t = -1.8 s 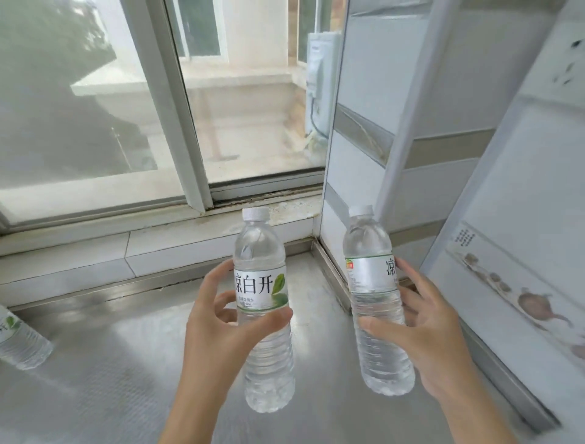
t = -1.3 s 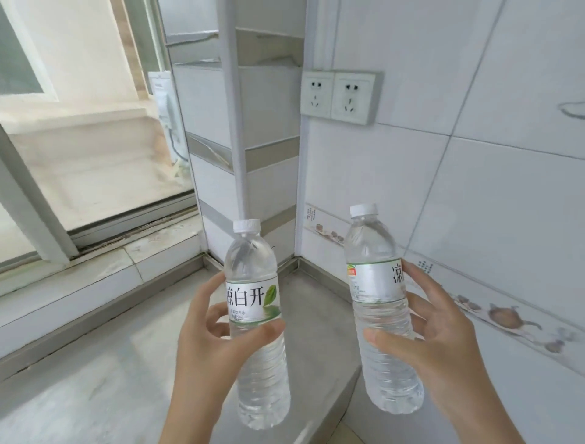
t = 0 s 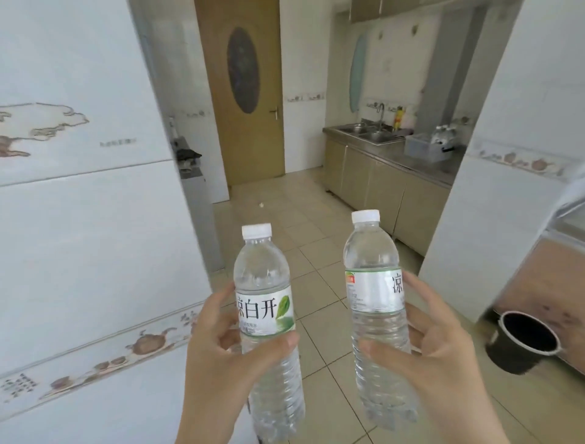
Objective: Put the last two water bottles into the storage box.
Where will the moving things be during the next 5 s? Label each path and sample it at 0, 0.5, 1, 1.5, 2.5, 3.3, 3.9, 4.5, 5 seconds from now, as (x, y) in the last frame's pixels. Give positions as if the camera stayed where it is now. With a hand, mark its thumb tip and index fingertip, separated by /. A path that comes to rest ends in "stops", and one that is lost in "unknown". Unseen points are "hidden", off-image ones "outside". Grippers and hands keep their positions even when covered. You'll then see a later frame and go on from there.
water bottle with green leaf label: (269, 334) (349, 221) (399, 188) (423, 160) (405, 127) (418, 116) (427, 121) (428, 133) (427, 131)
water bottle with white and red label: (378, 320) (419, 223) (449, 186) (459, 156) (428, 127) (428, 115) (433, 121) (433, 129) (432, 129)
left hand: (301, 352)/(247, 280) (369, 225)/(340, 189) (414, 189)/(394, 165) (437, 158)/(415, 142) (412, 126)/(403, 116) (421, 118)/(418, 109) (427, 122)/(428, 117) (430, 134)/(430, 130) (430, 129)/(431, 126)
right hand: (357, 359)/(390, 273) (401, 243)/(434, 197) (436, 197)/(462, 171) (452, 165)/(465, 144) (422, 133)/(433, 120) (421, 118)/(434, 110) (427, 123)/(440, 118) (433, 130)/(438, 125) (433, 129)/(438, 126)

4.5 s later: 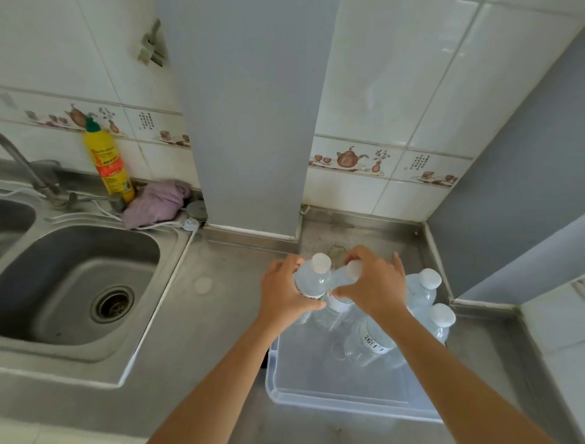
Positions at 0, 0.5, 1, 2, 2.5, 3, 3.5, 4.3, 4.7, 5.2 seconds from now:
water bottle with green leaf label: (309, 287) (307, 288) (312, 299) hidden hidden hidden hidden hidden hidden hidden
left hand: (328, 305)/(306, 268) (329, 296)/(306, 257) (382, 357)/(377, 317) unknown
right hand: (334, 290)/(346, 263) (336, 289)/(346, 267) (427, 373)/(446, 337) unknown

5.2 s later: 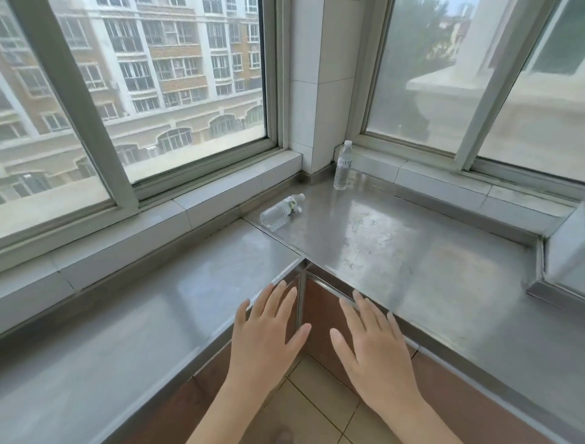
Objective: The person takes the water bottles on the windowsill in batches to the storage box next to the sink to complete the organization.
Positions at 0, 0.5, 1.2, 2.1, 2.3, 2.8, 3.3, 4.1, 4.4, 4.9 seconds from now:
water bottle with green leaf label: (282, 211) (282, 211) (282, 211) (306, 178) (314, 171) (313, 170) (309, 157) (277, 161) (269, 179) (174, 351)
water bottle with white label: (343, 166) (343, 166) (343, 166) (343, 166) (343, 166) (343, 163) (340, 160) (325, 155) (316, 168) (238, 268)
left hand: (306, 325)/(292, 298) (310, 220)/(302, 213) (304, 201)/(297, 196) (310, 187)/(306, 164) (321, 175)/(308, 155) (320, 173)/(306, 155) (317, 162)/(301, 139) (292, 168)/(261, 127) (287, 179)/(243, 136) (204, 324)/(87, 307)
right hand: (336, 326)/(342, 301) (330, 211)/(337, 209) (319, 183)/(323, 189) (333, 183)/(337, 179) (339, 171)/(352, 154) (336, 167)/(347, 155) (333, 164)/(345, 147) (313, 165)/(334, 120) (308, 186)/(313, 132) (240, 298)/(210, 212)

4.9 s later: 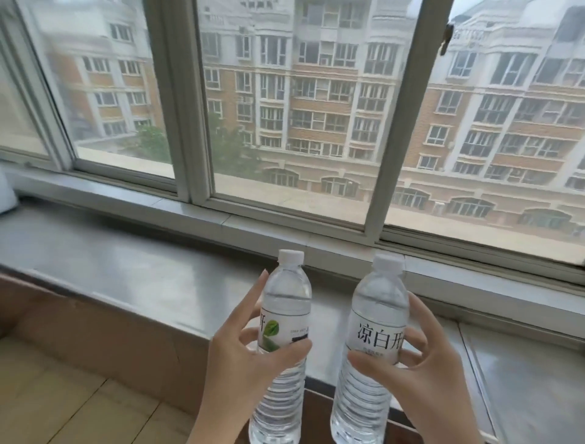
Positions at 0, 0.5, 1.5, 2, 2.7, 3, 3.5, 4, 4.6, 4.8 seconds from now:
water bottle with green leaf label: (282, 350) outside hidden hidden hidden hidden hidden hidden hidden hidden
water bottle with white label: (371, 352) (28, 348) outside hidden hidden hidden hidden hidden hidden hidden
left hand: (310, 358)/(274, 278) outside unknown
right hand: (349, 375)/(390, 289) outside/(52, 273) unknown

